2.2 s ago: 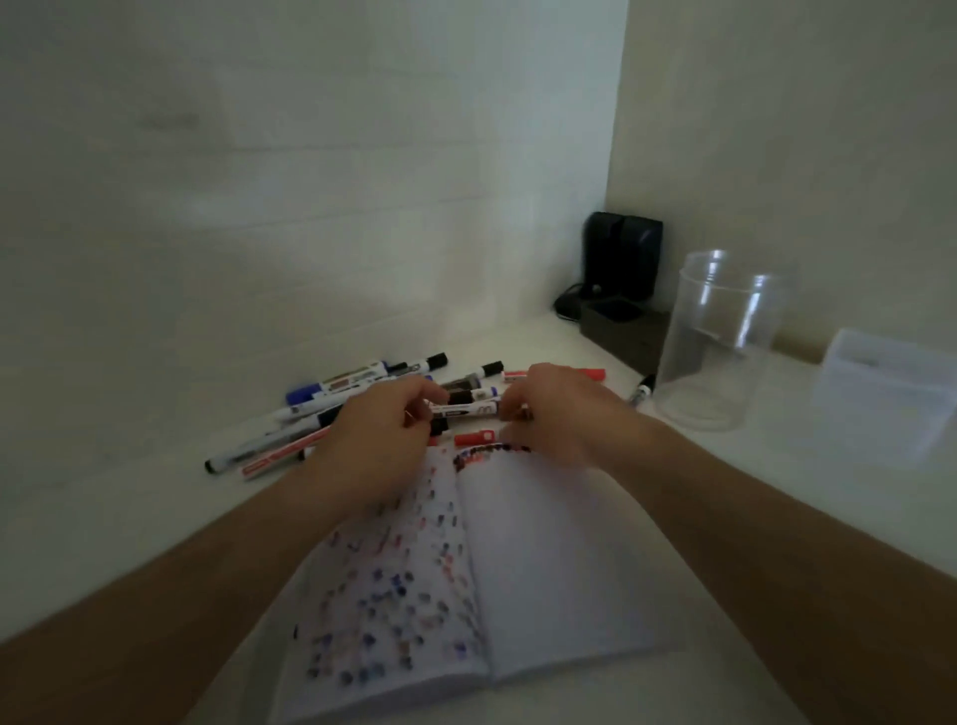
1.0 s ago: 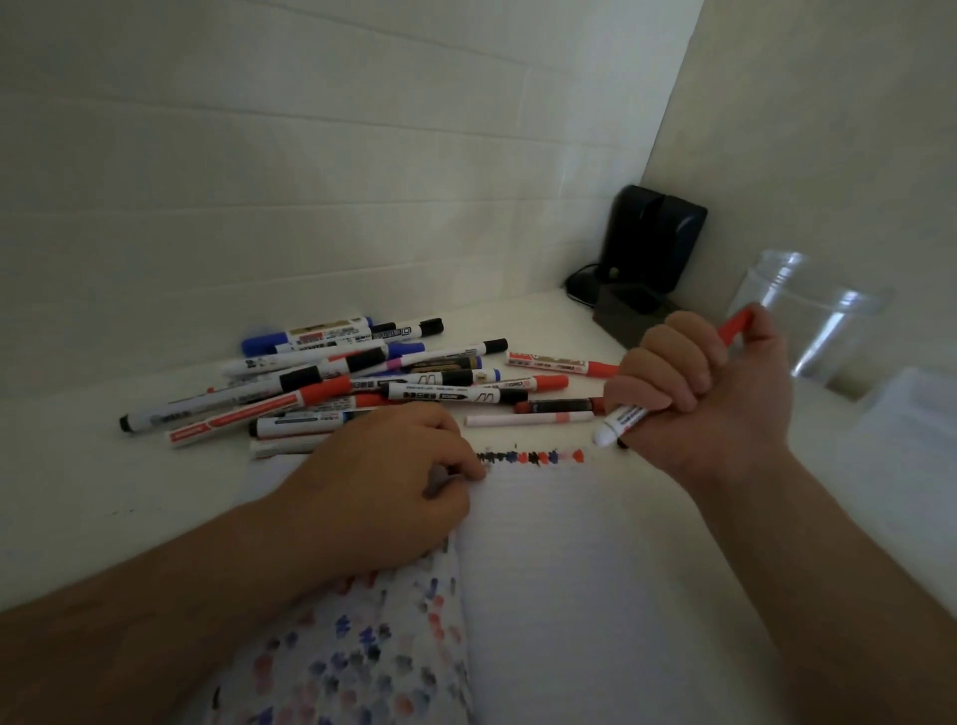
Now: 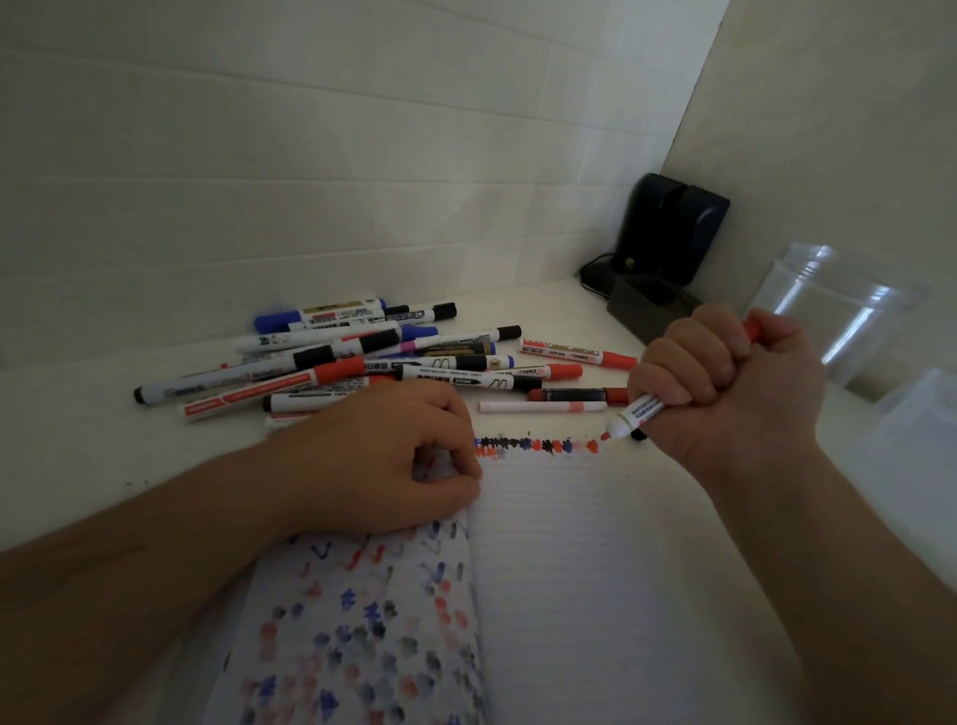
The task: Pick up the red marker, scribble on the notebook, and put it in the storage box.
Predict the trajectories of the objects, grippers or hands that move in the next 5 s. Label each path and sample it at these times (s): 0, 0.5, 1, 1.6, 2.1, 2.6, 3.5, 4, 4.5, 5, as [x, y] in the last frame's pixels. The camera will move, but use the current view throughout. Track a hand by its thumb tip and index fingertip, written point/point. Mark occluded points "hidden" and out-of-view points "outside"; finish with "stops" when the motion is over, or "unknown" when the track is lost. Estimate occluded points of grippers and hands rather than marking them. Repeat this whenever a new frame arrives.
red retractable marker with white barrel: [682, 377] [601, 358] [589, 392] [584, 394] [585, 396] [580, 398] [674, 365] [690, 371] outside outside
left hand: [484, 489]/[481, 483] [477, 486]/[525, 479] [473, 481]/[520, 480] [472, 483]/[518, 481] [474, 484]/[518, 481] [470, 483]/[518, 482] [478, 484]/[520, 482] [478, 487]/[521, 485] [490, 512]/[525, 490] [560, 539]/[590, 524]
right hand: [738, 314]/[739, 358] [661, 291]/[564, 350] [521, 413]/[548, 425] [523, 417]/[545, 424] [521, 419]/[546, 428] [517, 413]/[543, 422] [736, 294]/[703, 345] [758, 296]/[706, 368] outside outside

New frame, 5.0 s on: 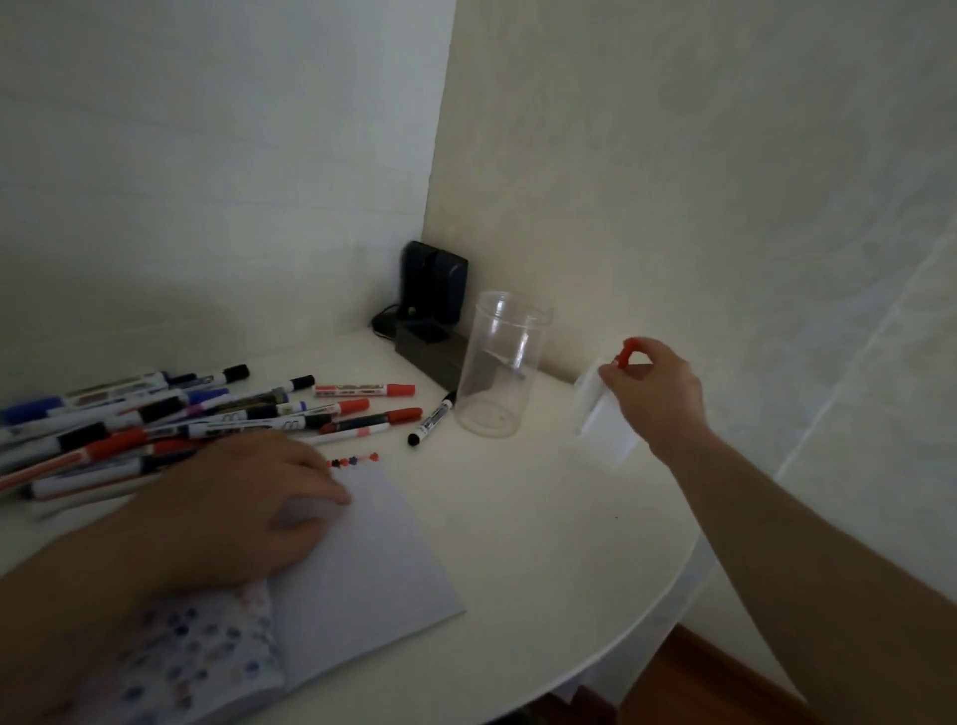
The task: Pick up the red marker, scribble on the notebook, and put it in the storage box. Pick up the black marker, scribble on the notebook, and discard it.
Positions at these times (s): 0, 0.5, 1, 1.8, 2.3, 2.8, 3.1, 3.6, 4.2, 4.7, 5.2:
red retractable marker with white barrel: [622, 363] [568, 418] stops
black-capped whiteboard marker: [432, 419] [432, 419] [429, 452] [317, 408] [368, 395] [368, 422] [363, 426] [364, 428] [367, 425] [372, 393] [319, 419]
left hand: [327, 520]/[355, 506] [342, 518]/[367, 503] [273, 475]/[311, 456] [291, 449]/[294, 432] [274, 454]/[267, 423] [302, 496]/[289, 460] [304, 495]/[288, 458] [304, 495]/[286, 460] [305, 495]/[287, 461] [233, 441]/[245, 397] [251, 451]/[236, 401]
right hand: [605, 363]/[617, 348] [457, 389]/[439, 372] [410, 409]/[371, 398] [265, 412]/[304, 416] [338, 381]/[331, 389] [318, 450]/[329, 448] [314, 451]/[330, 453] [316, 454]/[335, 455] [320, 446]/[334, 449] [317, 405]/[334, 396] [339, 399]/[305, 410]

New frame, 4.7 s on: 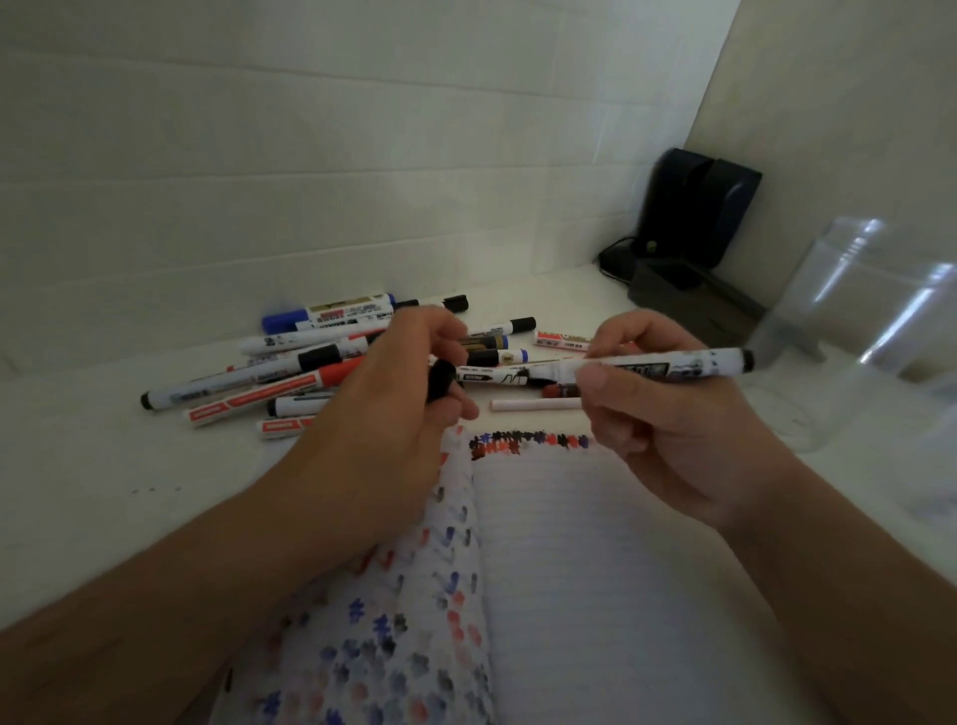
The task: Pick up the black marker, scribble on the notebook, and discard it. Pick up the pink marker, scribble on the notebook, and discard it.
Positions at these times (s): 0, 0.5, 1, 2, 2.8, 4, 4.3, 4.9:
black-capped whiteboard marker: [646, 366] [563, 389] [544, 383] outside outside hidden hidden hidden
thin white marker with pink band: [541, 405] hidden hidden hidden hidden [603, 353] [576, 359] [582, 392]
left hand: [459, 398]/[482, 348] [478, 416]/[472, 354] [470, 370]/[489, 362] outside outside [515, 378]/[515, 343] [548, 400]/[552, 365] [532, 392]/[554, 389]
right hand: [570, 375]/[595, 365] [602, 370]/[550, 377] [563, 371]/[562, 377] outside outside [617, 313]/[590, 340] [565, 358]/[573, 369] [555, 368]/[542, 369]

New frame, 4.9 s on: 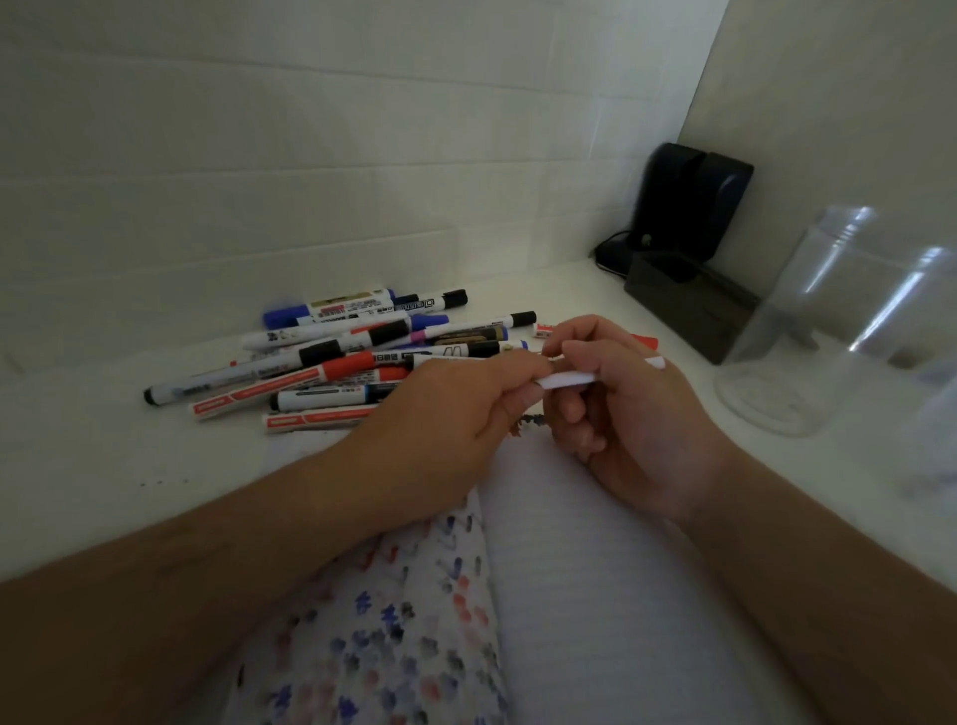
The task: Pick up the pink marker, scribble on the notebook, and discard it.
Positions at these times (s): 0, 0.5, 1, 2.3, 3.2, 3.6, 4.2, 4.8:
thin white marker with pink band: [586, 377] [621, 378] [601, 392] [645, 349] [587, 364] [565, 356] [552, 358] hidden
left hand: [536, 380]/[557, 377] [552, 464]/[527, 412] [550, 465]/[525, 412] [481, 379]/[516, 344] [515, 372]/[513, 370] [494, 339]/[500, 336] [502, 354]/[512, 344] outside
right hand: [557, 356]/[545, 357] [552, 402]/[566, 403] [545, 415]/[568, 419] [591, 346]/[619, 349] [604, 366]/[603, 360] [567, 370]/[569, 350] [544, 364]/[559, 364] outside

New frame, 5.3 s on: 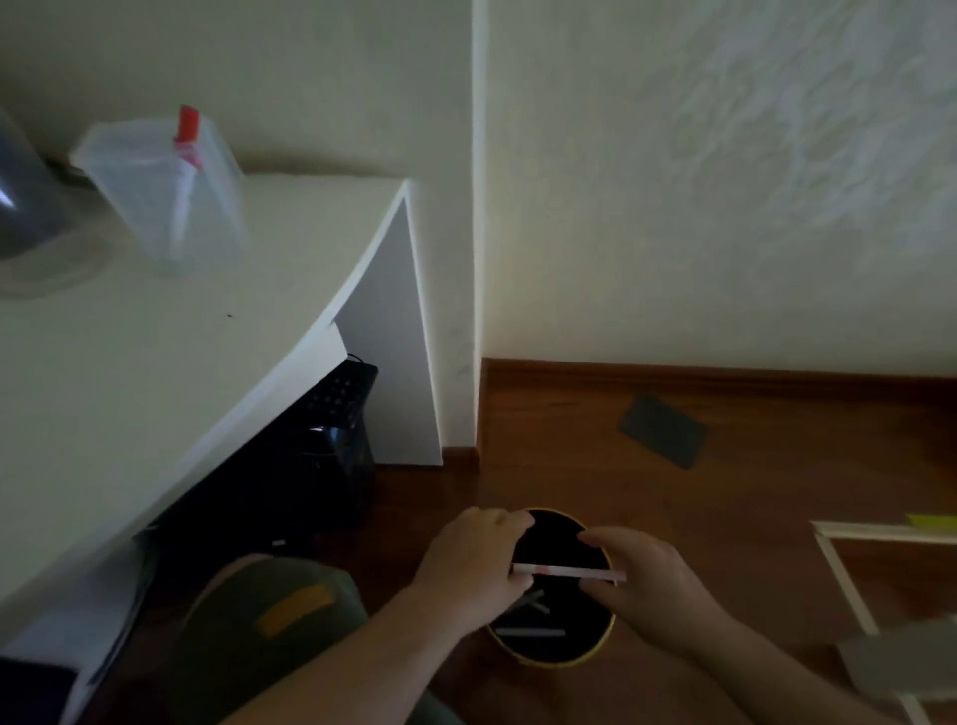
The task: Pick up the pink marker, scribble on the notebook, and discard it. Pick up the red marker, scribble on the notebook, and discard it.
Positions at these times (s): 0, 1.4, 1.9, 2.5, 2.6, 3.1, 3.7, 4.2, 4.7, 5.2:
left hand: [535, 562]/[539, 527] outside unknown
right hand: [579, 577]/[572, 540] outside outside outside outside outside outside outside outside outside

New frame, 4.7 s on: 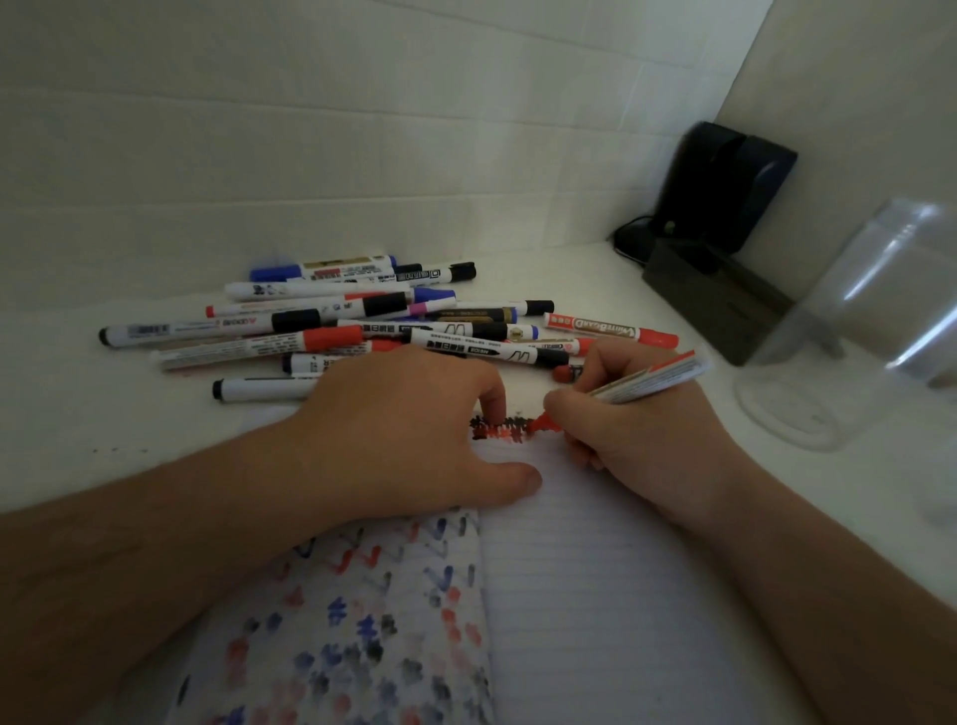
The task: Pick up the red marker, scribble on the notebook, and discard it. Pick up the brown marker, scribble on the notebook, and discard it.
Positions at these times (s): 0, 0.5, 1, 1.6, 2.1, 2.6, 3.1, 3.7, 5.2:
red-capped whiteboard marker with red label: [621, 392] [647, 381] [647, 353] [579, 347] [568, 370] [550, 375] [736, 484] outside hidden
left hand: [556, 477]/[506, 412] [547, 449]/[508, 380] [516, 378]/[549, 345] [508, 331]/[529, 335] [525, 359]/[536, 352] [519, 378]/[519, 373] [713, 487]/[683, 454] outside [473, 341]/[467, 328]
right hand: [550, 399]/[583, 412] [562, 393]/[599, 402] [680, 349]/[617, 349] [611, 367]/[601, 337] [594, 366]/[581, 375] [554, 367]/[555, 377] [778, 514]/[763, 481] outside [532, 366]/[515, 337]

